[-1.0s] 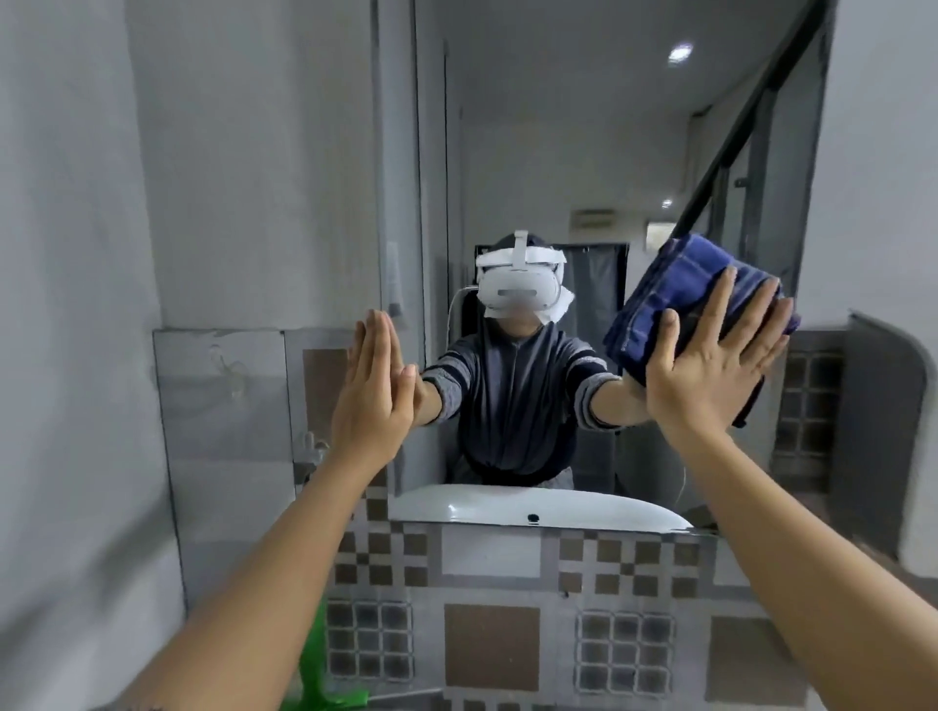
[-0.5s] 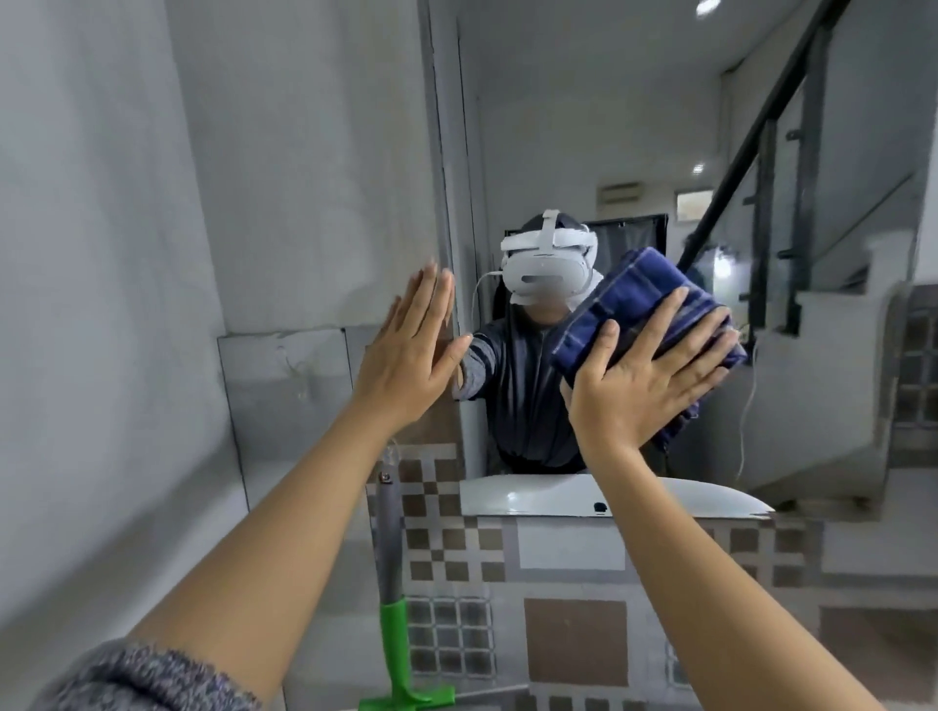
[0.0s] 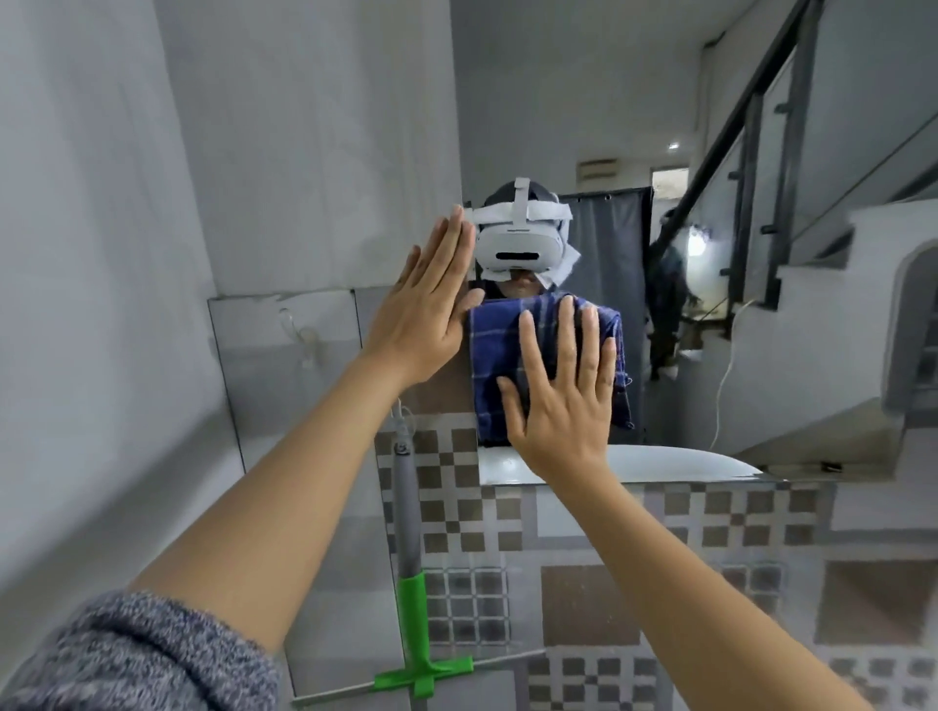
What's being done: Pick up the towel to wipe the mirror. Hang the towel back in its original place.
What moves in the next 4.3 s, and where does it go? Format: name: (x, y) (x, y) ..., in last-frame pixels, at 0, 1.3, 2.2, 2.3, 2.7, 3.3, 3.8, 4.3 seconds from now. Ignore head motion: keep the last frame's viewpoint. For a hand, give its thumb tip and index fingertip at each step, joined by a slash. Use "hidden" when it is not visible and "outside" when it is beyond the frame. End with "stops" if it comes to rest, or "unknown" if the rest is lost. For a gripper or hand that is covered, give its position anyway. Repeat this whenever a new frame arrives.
blue plaid towel: (548, 369) (662, 461) (540, 479) (541, 479) (542, 481) (507, 519) (485, 614) (445, 697)
left hand: (475, 290)/(464, 220) (516, 325)/(468, 267) (475, 393)/(458, 345) (469, 413)/(458, 374) (473, 453)/(468, 431) (506, 435)/(519, 417) (424, 540)/(410, 517) (428, 560)/(444, 530)
right hand: (509, 373)/(532, 314) (653, 450)/(710, 443) (508, 485)/(512, 433) (509, 485)/(512, 433) (514, 494)/(513, 435) (537, 486)/(548, 428) (501, 535)/(493, 518) (498, 575)/(464, 560)

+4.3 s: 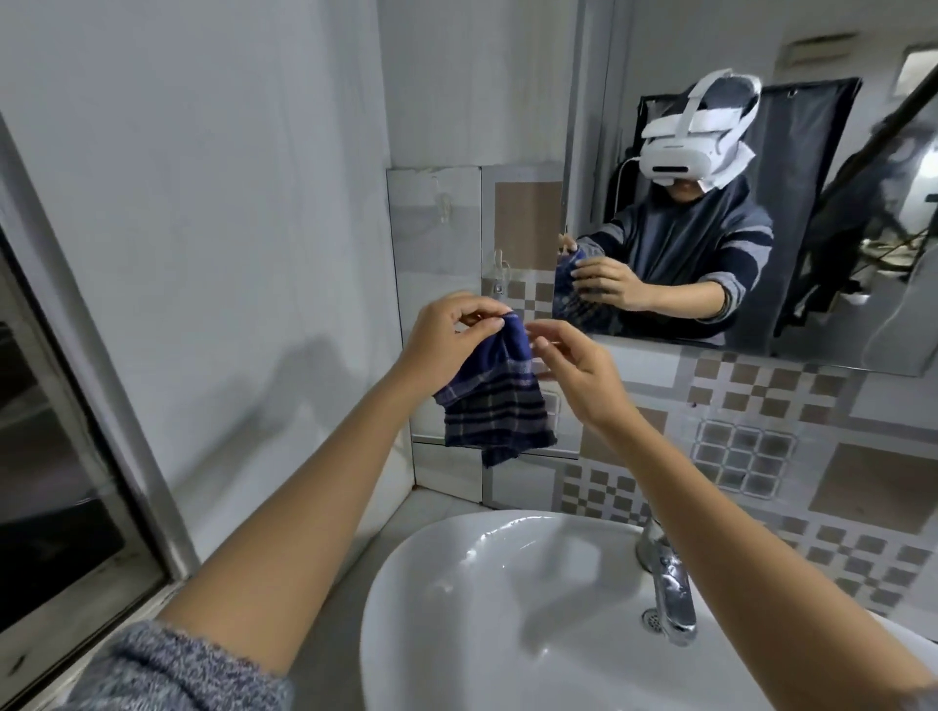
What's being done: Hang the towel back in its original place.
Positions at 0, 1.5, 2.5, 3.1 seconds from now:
blue plaid towel: (495, 390) (444, 215) (435, 236) (425, 234)
left hand: (497, 320)/(509, 307) (407, 158)/(419, 148) (420, 200)/(433, 194) (409, 199)/(414, 203)
right hand: (536, 340)/(519, 331) (453, 155)/(450, 154) (439, 201)/(445, 196) (446, 208)/(448, 206)

